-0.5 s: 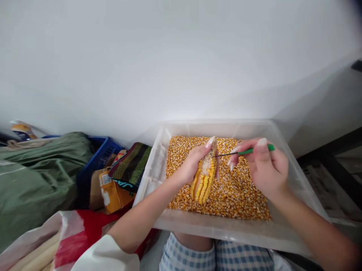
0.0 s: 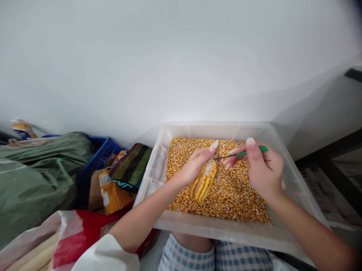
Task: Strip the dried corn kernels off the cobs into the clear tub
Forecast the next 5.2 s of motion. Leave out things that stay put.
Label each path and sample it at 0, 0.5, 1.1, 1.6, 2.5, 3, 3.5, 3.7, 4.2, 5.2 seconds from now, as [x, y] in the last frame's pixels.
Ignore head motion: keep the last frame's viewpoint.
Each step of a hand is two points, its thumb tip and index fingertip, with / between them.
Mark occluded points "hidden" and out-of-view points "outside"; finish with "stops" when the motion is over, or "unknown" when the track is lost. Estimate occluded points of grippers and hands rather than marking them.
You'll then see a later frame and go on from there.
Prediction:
partly shelled yellow corn cob: [205, 177] [201, 172] [198, 174] [201, 174] [201, 173] [201, 174] stops
green-handled metal pick: [242, 154] [234, 151] [223, 144] [226, 146] [230, 147] [229, 147] [226, 149] [225, 149] [228, 146] [220, 146]
left hand: [213, 149]/[219, 161] [205, 143]/[210, 155] [210, 146]/[216, 159] [207, 145]/[215, 156] [206, 143]/[213, 156] unknown
right hand: [249, 146]/[237, 152] [238, 147]/[225, 151] [228, 133]/[219, 145] [241, 134]/[225, 144] [241, 137]/[227, 145] [240, 139]/[226, 146] [230, 141]/[220, 150] [235, 138]/[223, 148] [239, 134]/[226, 145] [223, 136]/[218, 147]

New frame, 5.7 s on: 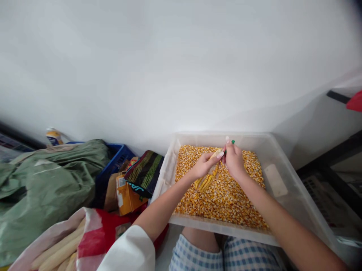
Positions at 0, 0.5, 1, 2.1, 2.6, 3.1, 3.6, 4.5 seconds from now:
partly shelled yellow corn cob: [208, 175] [206, 171] [206, 171] [207, 169] [208, 172] [205, 169] [205, 167] [200, 164]
left hand: [221, 156]/[222, 164] [214, 149]/[216, 160] [213, 149]/[216, 158] [212, 147]/[212, 152] [209, 144]/[213, 150] [203, 141]/[207, 147] [200, 139]/[207, 146] [202, 140]/[202, 142]
right hand: [228, 140]/[224, 151] [234, 140]/[225, 149] [235, 143]/[225, 150] [234, 139]/[225, 148] [233, 143]/[223, 150] [223, 151]/[215, 154] [225, 149]/[216, 149] [216, 153]/[210, 148]

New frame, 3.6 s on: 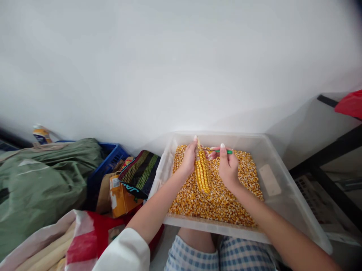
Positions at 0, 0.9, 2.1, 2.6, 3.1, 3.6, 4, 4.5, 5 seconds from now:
partly shelled yellow corn cob: [201, 167] [197, 164] [199, 165] [200, 166] [203, 169] [203, 171] [202, 168] [202, 168] [203, 175]
green-handled metal pick: [217, 151] [217, 154] [221, 162] [219, 164] [221, 159] [221, 159] [223, 159] [222, 161] [223, 162]
left hand: [197, 139]/[204, 146] [200, 140]/[200, 142] [211, 148]/[209, 151] [213, 151]/[209, 154] [208, 146]/[209, 152] [208, 146]/[210, 153] [208, 147]/[209, 153] [210, 149]/[210, 153] [214, 154]/[213, 156]
right hand: [222, 149]/[213, 150] [213, 153]/[208, 149] [217, 161]/[221, 170] [216, 162]/[220, 171] [214, 159]/[211, 165] [215, 158]/[212, 164] [217, 158]/[217, 166] [216, 160]/[215, 166] [216, 164]/[214, 170]

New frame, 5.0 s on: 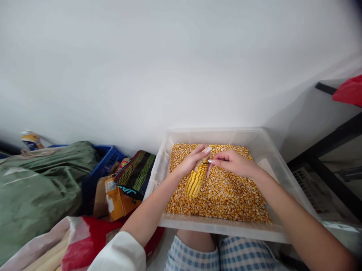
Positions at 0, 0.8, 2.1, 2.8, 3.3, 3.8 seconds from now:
partly shelled yellow corn cob: [198, 175] [196, 170] [196, 166] [196, 167] [194, 166] [194, 164]
left hand: [209, 152]/[209, 154] [208, 149]/[208, 157] [201, 144]/[205, 149] [197, 141]/[204, 147] [195, 141]/[203, 145] [195, 140]/[202, 144]
right hand: [211, 162]/[210, 169] [214, 161]/[212, 164] [211, 162]/[209, 166] stops

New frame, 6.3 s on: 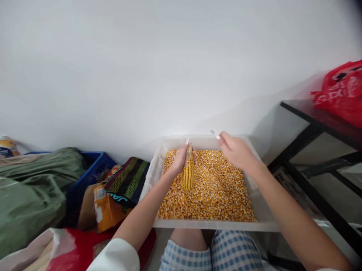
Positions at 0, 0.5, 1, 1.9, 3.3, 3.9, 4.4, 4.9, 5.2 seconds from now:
partly shelled yellow corn cob: [188, 169] [190, 171] [190, 172] [189, 173] [193, 171] stops
green-handled metal pick: [222, 140] [208, 162] [208, 162] [207, 162] [203, 164] [203, 167] [204, 165] [204, 166] [204, 170]
left hand: [187, 144]/[196, 150] [193, 147]/[199, 157] [197, 146]/[199, 155] [196, 147]/[198, 156] [195, 155]/[196, 157] [199, 156]/[201, 160] stops
right hand: [219, 139]/[219, 144] [203, 162]/[201, 165] [203, 163]/[204, 169] [203, 162]/[205, 169] [199, 164]/[200, 165] [199, 167]/[202, 169] [202, 165]/[203, 167] [200, 167]/[202, 168] [199, 170]/[202, 171]

